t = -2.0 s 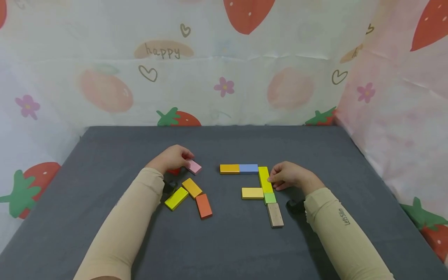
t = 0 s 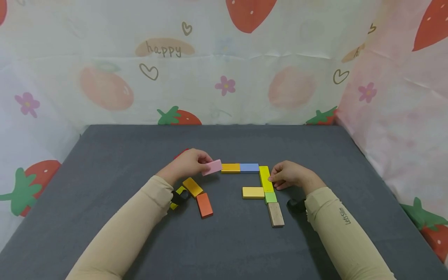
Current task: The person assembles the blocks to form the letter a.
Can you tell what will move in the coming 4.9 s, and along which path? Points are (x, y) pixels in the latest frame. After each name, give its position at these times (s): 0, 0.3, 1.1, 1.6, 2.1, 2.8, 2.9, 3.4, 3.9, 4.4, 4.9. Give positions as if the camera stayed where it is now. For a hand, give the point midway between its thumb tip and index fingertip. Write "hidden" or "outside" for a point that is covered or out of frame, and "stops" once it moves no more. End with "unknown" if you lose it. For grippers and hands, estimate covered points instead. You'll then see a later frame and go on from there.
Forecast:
pink rectangular block: (211, 167) (221, 177) (232, 191) stops
orange-red rectangular block: (204, 205) (204, 205) (204, 205) (204, 205) (204, 205) (204, 205) (204, 205) (204, 205) (206, 205) (207, 205) (213, 198)
left hand: (210, 165) (219, 173) (227, 186) (227, 186) (227, 186) (222, 181) (220, 182) (210, 190) (207, 199) (209, 198) (214, 191)

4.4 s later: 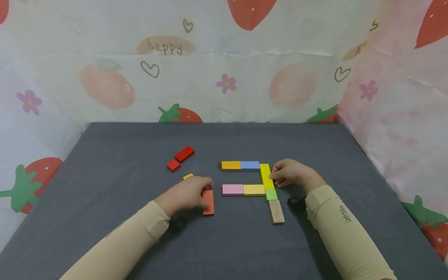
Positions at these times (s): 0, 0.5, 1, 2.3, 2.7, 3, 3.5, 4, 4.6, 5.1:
orange-red rectangular block: (208, 202) (214, 196) (216, 198) stops
bright yellow rectangular block: hidden hidden hidden (176, 199) (176, 199) (178, 195) (179, 197) (181, 198) (209, 213) (218, 224)
left hand: (210, 196) (215, 189) (216, 190) (204, 183) (186, 185) (180, 189) (183, 190) (185, 188) (206, 202) (212, 214)

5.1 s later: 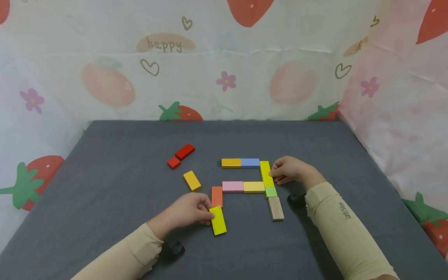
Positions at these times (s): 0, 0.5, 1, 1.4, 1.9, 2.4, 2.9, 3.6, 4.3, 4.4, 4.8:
amber rectangular block: (192, 180) (192, 180) (192, 180) (192, 180) (192, 180) (192, 181) (193, 181) (201, 186) (233, 198) (236, 200) (247, 212)
left hand: (211, 211) (210, 215) (211, 218) (210, 217) (203, 202) (191, 177) (194, 178) (199, 181) (229, 194) (232, 196) (242, 206)

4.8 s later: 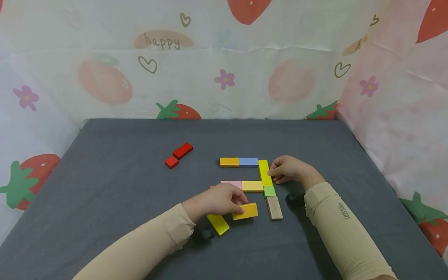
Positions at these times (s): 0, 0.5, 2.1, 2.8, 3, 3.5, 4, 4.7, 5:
bright yellow rectangular block: (218, 223) (218, 223) (218, 223) (218, 223) (219, 221) (221, 222) (223, 222) (227, 226) (225, 223)
amber rectangular block: (245, 212) (247, 226) (246, 230) stops
left hand: (241, 206) (242, 218) (214, 189) (209, 196) (207, 207) (209, 213) (210, 213) (228, 227) (231, 229)

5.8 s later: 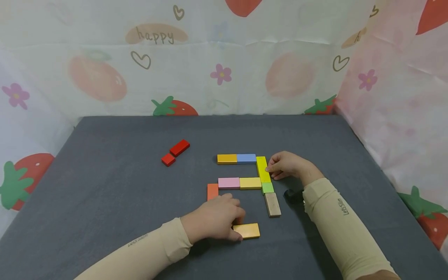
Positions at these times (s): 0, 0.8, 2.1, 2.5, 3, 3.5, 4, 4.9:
small red square block: (168, 159) hidden (173, 163) (205, 168) (247, 190) (266, 214) (268, 222) (267, 223)
left hand: (236, 226) (188, 160) (175, 157) (204, 163) (241, 184) (259, 204) (260, 210) (250, 195)

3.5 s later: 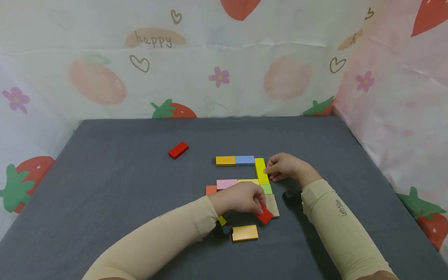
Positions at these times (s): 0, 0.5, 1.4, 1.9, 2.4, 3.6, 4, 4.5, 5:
long red rectangular block: (178, 150) (178, 150) (178, 150) (178, 150) (179, 149) (185, 155) (217, 163) (264, 196) (287, 220)
left hand: (257, 205) (258, 212) (248, 197) (212, 162) (180, 146) (186, 152) (214, 160) (259, 190) (279, 212)

